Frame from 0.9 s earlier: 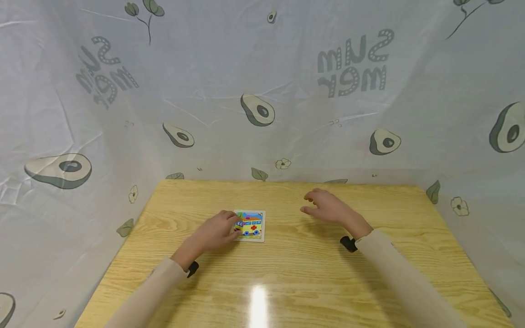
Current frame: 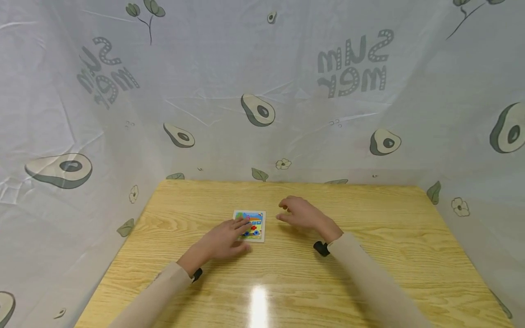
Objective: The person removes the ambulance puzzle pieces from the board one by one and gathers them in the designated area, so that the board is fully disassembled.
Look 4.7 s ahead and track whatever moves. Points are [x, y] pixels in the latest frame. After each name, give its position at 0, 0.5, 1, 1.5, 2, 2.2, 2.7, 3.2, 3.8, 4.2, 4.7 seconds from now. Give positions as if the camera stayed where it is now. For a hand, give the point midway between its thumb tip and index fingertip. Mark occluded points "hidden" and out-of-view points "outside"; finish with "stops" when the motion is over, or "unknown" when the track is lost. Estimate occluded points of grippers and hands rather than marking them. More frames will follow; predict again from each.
right hand: [283, 212] [272, 216] [266, 218] [263, 219] [262, 219] [262, 220] [263, 220] [263, 219] [263, 219] [263, 215] [264, 210]

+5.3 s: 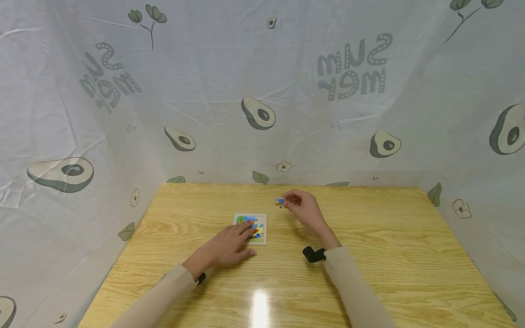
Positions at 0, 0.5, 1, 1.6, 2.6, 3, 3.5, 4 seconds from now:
blue and orange corner puzzle piece: [281, 201] [309, 200] [331, 207] [341, 217] [340, 223] [343, 223] stops
right hand: [288, 201] [318, 198] [338, 204] [348, 214] [349, 220] [351, 221] [354, 220] [355, 222]

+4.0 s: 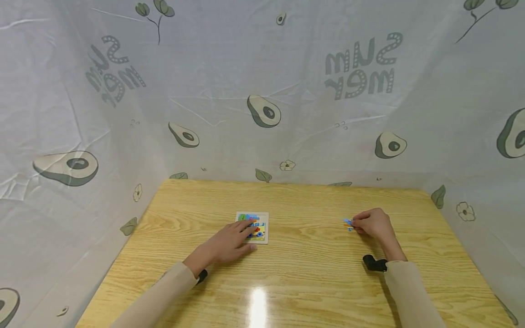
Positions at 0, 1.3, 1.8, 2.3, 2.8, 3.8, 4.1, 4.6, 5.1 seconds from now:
right hand: [358, 222] [356, 224] [346, 212] [317, 203] [284, 207] [263, 217] [261, 219] stops

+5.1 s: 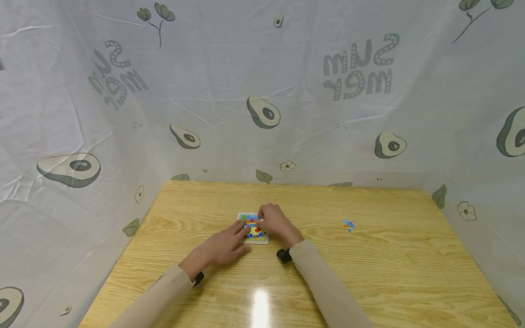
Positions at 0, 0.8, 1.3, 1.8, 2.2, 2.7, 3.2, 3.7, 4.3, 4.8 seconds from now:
blue and pink edge puzzle piece: [253, 218] [253, 218] [253, 218] [253, 218] [254, 218] [261, 211] [277, 209] [297, 210] [313, 214] [324, 218]
right hand: [263, 223] [263, 222] [263, 222] [263, 220] [264, 219] [272, 211] [288, 208] [308, 210] [324, 214] [335, 218]

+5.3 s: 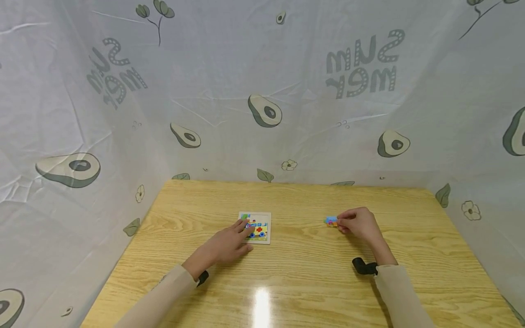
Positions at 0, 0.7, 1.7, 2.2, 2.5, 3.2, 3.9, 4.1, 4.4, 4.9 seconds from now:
right hand: [342, 221] [342, 224] [338, 226] [338, 225] [334, 218] [295, 215] [270, 214] [265, 215] [260, 217] [252, 222]

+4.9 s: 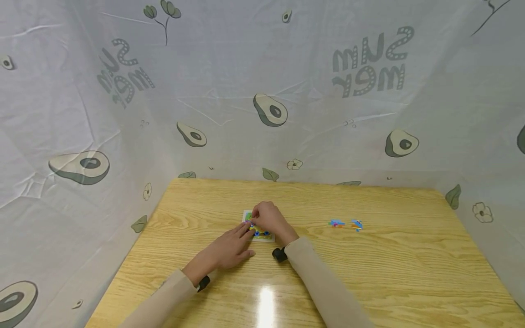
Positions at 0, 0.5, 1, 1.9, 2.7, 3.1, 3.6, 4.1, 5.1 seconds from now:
green tree corner puzzle piece: [249, 216] [249, 216] [249, 216] [249, 215] [250, 214] [258, 211] [278, 210] [298, 214] [316, 218]
right hand: [257, 221] [257, 221] [259, 221] [258, 220] [258, 212] [266, 207] [286, 208] [307, 211] [325, 216]

